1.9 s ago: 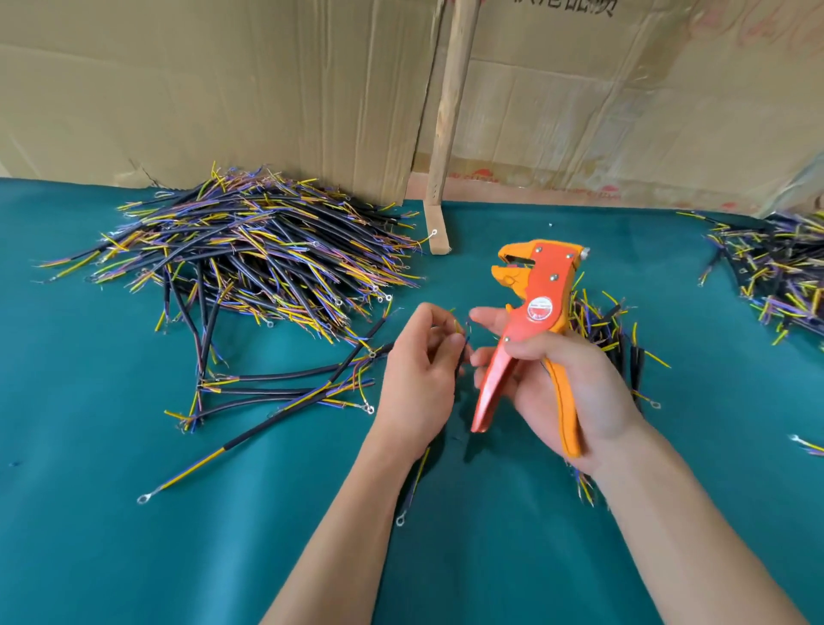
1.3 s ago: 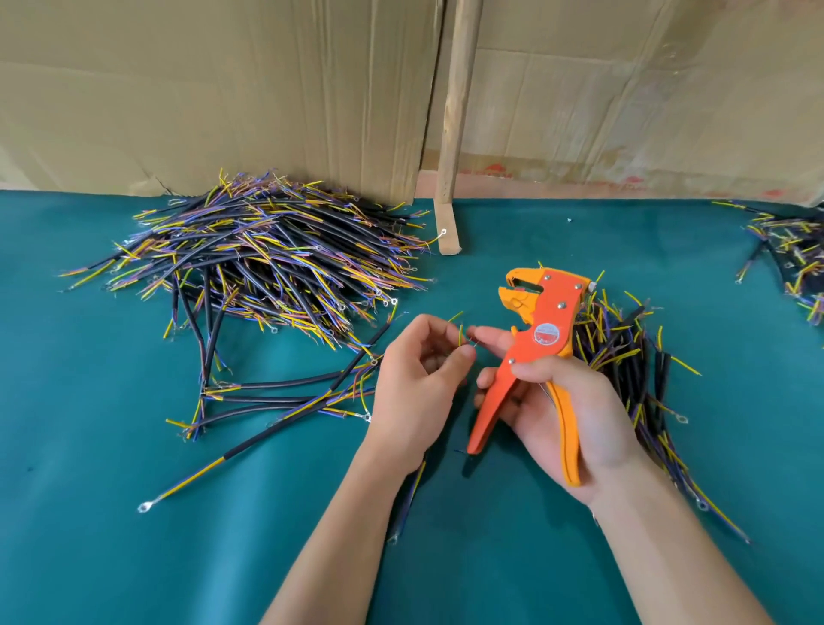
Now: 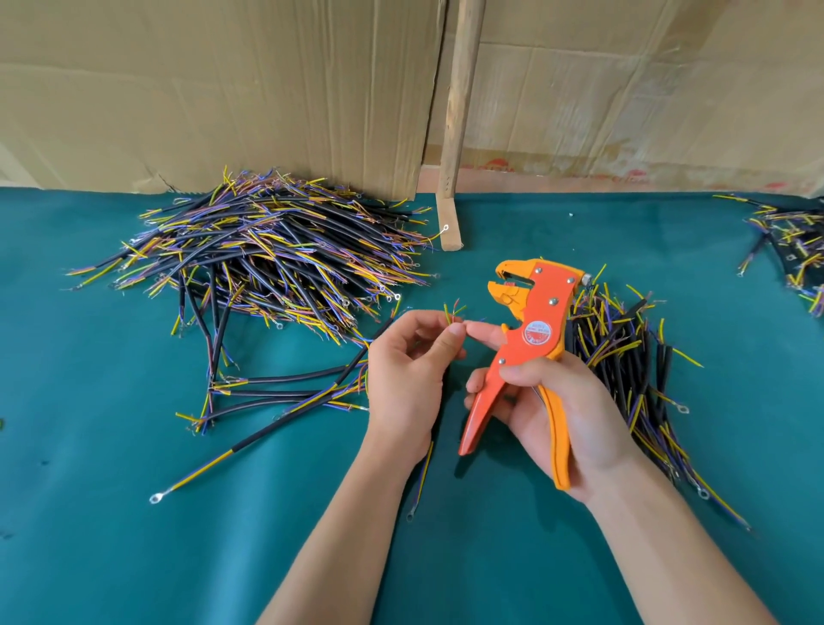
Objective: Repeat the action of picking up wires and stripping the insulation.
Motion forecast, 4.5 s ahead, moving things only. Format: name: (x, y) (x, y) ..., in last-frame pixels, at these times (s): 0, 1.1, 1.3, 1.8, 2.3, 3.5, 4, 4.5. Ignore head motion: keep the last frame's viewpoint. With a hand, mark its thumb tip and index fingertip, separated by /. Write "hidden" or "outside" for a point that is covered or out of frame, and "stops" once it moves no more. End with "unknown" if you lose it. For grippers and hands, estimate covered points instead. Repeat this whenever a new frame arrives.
orange wire stripper: (533, 345) (546, 346) (548, 349) (546, 351) (557, 348) (526, 363) (530, 365) (517, 369)
black sleeved wire with yellow and purple leads: (435, 419) (428, 431) (429, 432) (429, 436) (428, 434) (419, 419) stops
left hand: (458, 330)/(457, 331) (467, 317)/(454, 350) (470, 338)/(460, 348) (471, 357)/(466, 339) (477, 352)/(469, 344) (444, 336)/(449, 337) stops
right hand: (500, 375)/(464, 332) (508, 374)/(480, 338) (510, 376)/(479, 342) (509, 379)/(477, 341) (520, 376)/(479, 334) (494, 389)/(472, 366) (501, 389)/(472, 366) (490, 388)/(464, 377)

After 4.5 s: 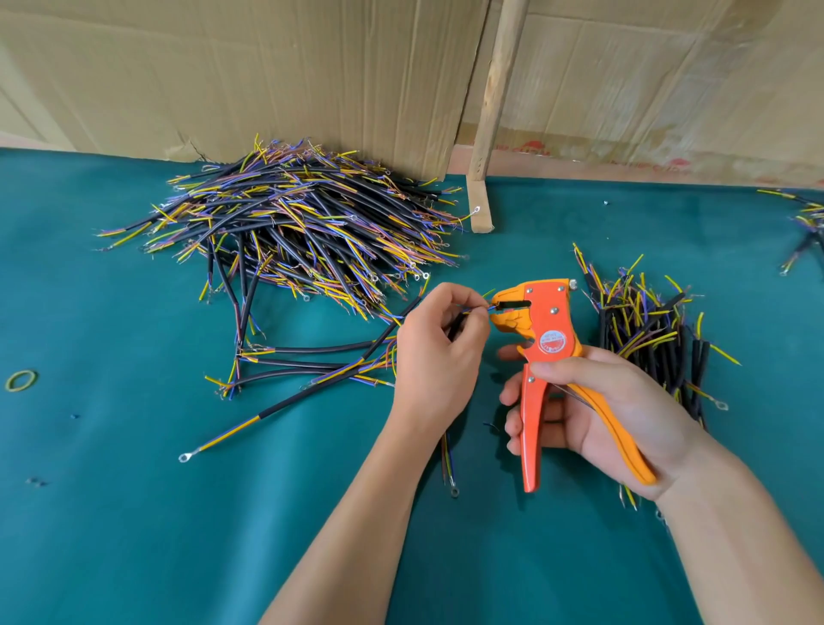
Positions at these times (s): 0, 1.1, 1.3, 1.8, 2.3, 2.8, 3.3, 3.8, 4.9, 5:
orange wire stripper: (551, 353) (559, 350) (561, 352) (563, 354) (557, 355) (562, 354) (563, 350) (559, 342) (601, 323) (613, 319)
left hand: (475, 313)/(483, 317) (478, 321)/(485, 323) (480, 319)/(486, 323) (479, 319)/(486, 322) (480, 319)/(488, 320) (481, 318)/(489, 320) (484, 320)/(487, 312) (477, 306)/(475, 316) (477, 313)/(485, 300) (490, 322)/(501, 302)
right hand: (523, 370)/(494, 359) (530, 367)/(498, 355) (532, 377)/(500, 359) (529, 372)/(504, 370) (520, 382)/(501, 373) (523, 368)/(501, 372) (523, 359)/(502, 363) (505, 355)/(487, 355) (562, 350)/(546, 322) (562, 347)/(559, 318)

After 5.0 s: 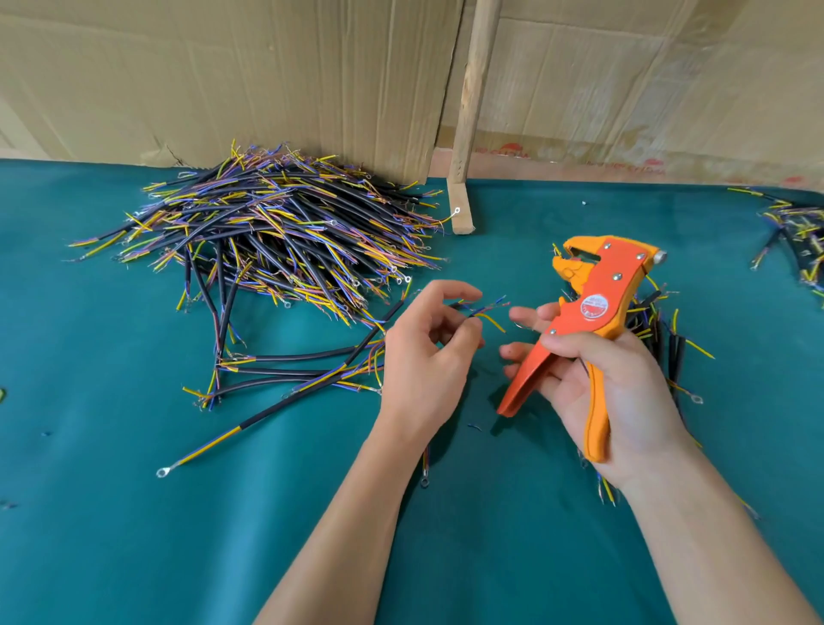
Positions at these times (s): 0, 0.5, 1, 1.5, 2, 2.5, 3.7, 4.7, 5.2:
orange wire stripper: (590, 318) (588, 315) (596, 313) (589, 317) (609, 314) (600, 314) (550, 347) stops
black sleeved wire with yellow and purple leads: (433, 389) (434, 392) (435, 398) (433, 399) (428, 391) (424, 373) stops
left hand: (471, 324)/(482, 304) (496, 313)/(490, 323) (489, 338)/(487, 334) (499, 352)/(493, 348) (513, 351)/(506, 345) (483, 316)/(487, 314) (475, 312)/(479, 316) (473, 315)/(477, 317) (473, 320)/(467, 320)
right hand: (541, 347)/(538, 318) (539, 344)/(537, 315) (546, 344)/(538, 308) (547, 345)/(532, 317) (564, 333)/(548, 309) (566, 341)/(537, 308) (518, 372)/(486, 354) (518, 369)/(487, 367) (514, 370)/(485, 367)

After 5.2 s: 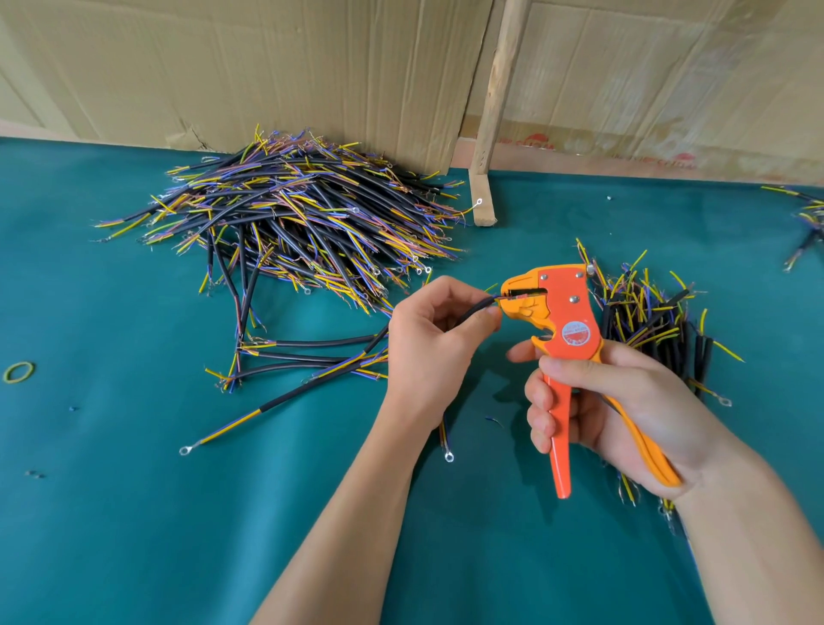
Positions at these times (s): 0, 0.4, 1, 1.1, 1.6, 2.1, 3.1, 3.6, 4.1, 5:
orange wire stripper: (574, 345) (574, 345) (573, 341) (574, 333) (627, 314) (657, 309) (624, 320) (646, 311) (670, 301) (615, 322)
black sleeved wire with yellow and purple leads: (381, 335) (381, 335) (381, 335) (381, 335) (381, 335) (381, 335) (381, 335) (381, 335) (381, 335) (470, 312)
left hand: (494, 314)/(488, 314) (494, 312)/(488, 315) (494, 312)/(490, 311) (494, 312)/(491, 310) (514, 323)/(510, 324) (522, 342)/(519, 335) (508, 341)/(516, 338) unknown
right hand: (538, 366)/(506, 361) (536, 364)/(505, 362) (524, 358)/(503, 358) (524, 344)/(501, 352) (588, 328)/(557, 312) (608, 329)/(581, 311) (573, 344)/(555, 337) unknown

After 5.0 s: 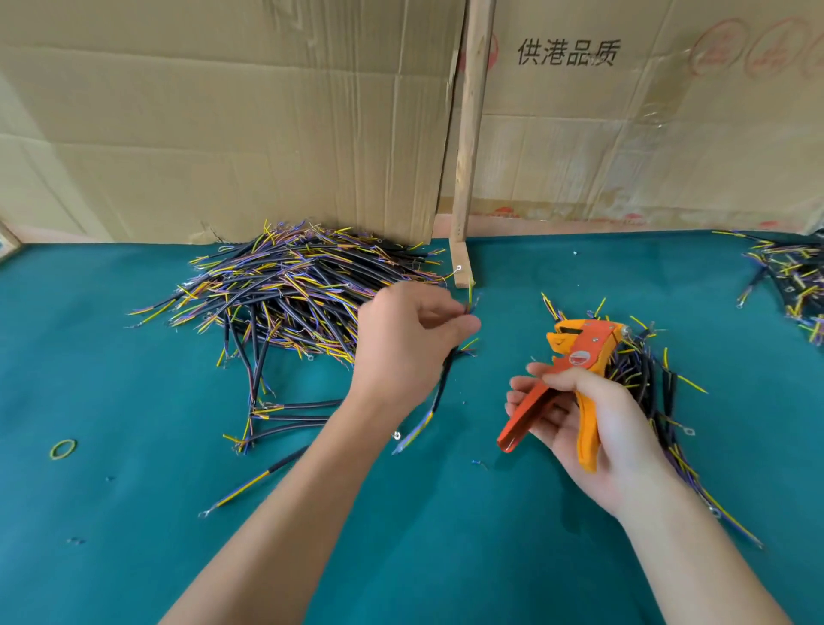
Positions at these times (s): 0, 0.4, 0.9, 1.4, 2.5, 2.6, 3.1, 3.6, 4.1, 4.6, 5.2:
orange wire stripper: (575, 367) (576, 358) (563, 367) (551, 371) (550, 373) (550, 371) (544, 373) (549, 371) (538, 374) (535, 382) (521, 388)
black sleeved wire with yellow and purple leads: (445, 369) (446, 451) (445, 446) (438, 449) (437, 457) (436, 457) (440, 458) (428, 459) (429, 459) (433, 463) (431, 456)
left hand: (473, 321)/(463, 316) (492, 399)/(484, 392) (478, 393)/(479, 391) (460, 390)/(467, 391) (449, 403)/(464, 391) (452, 404)/(465, 390) (465, 407)/(469, 398) (471, 403)/(465, 390) (466, 402)/(469, 372) (463, 404)/(472, 383) (462, 392)/(473, 374)
right hand: (540, 378)/(524, 370) (548, 375)/(518, 355) (527, 387)/(509, 366) (524, 388)/(501, 377) (527, 385)/(498, 370) (525, 385)/(498, 369) (520, 391)/(494, 371) (524, 388)/(495, 370) (512, 394)/(488, 377) (503, 404)/(485, 384) (492, 411)/(455, 385)

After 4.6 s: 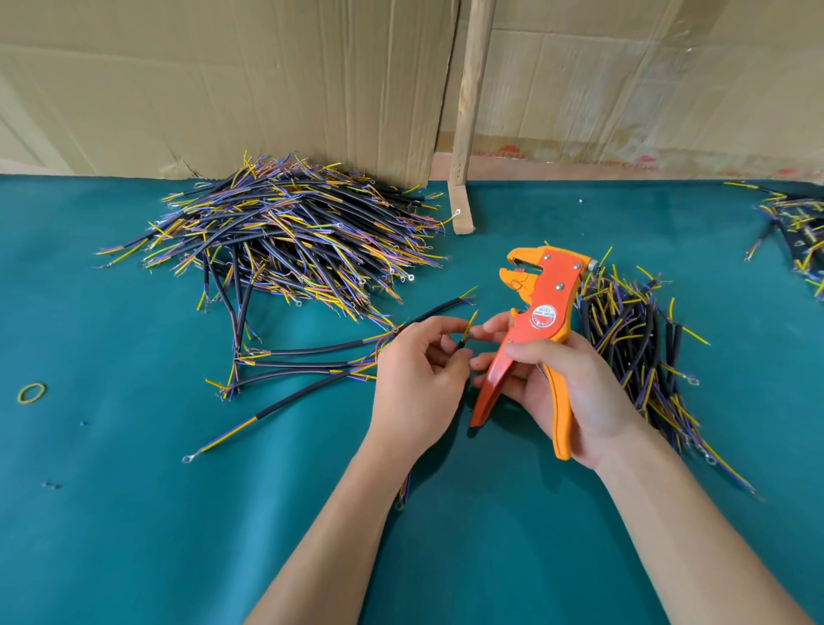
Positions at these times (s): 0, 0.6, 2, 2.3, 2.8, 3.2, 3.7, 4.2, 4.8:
orange wire stripper: (539, 327) (524, 333) (540, 332) (512, 352) (514, 349) (516, 350) (518, 343) (535, 318) (526, 320)
black sleeved wire with yellow and purple leads: (429, 410) (428, 402) (421, 386) (410, 386) stops
left hand: (460, 352)/(471, 331) (460, 339)/(472, 320) (424, 320)/(443, 323) (407, 314)/(430, 317) (406, 316)/(426, 321) (411, 318)/(430, 326) (410, 316)/(431, 324) (403, 314)/(422, 321) (401, 315)/(421, 320)
right hand: (504, 351)/(485, 330) (493, 357)/(453, 330) (511, 349)/(478, 338) (483, 380)/(455, 375) (478, 386)/(460, 376) (479, 389)/(465, 377) (471, 370)/(476, 372) (511, 357)/(484, 321) (472, 348)/(478, 356)

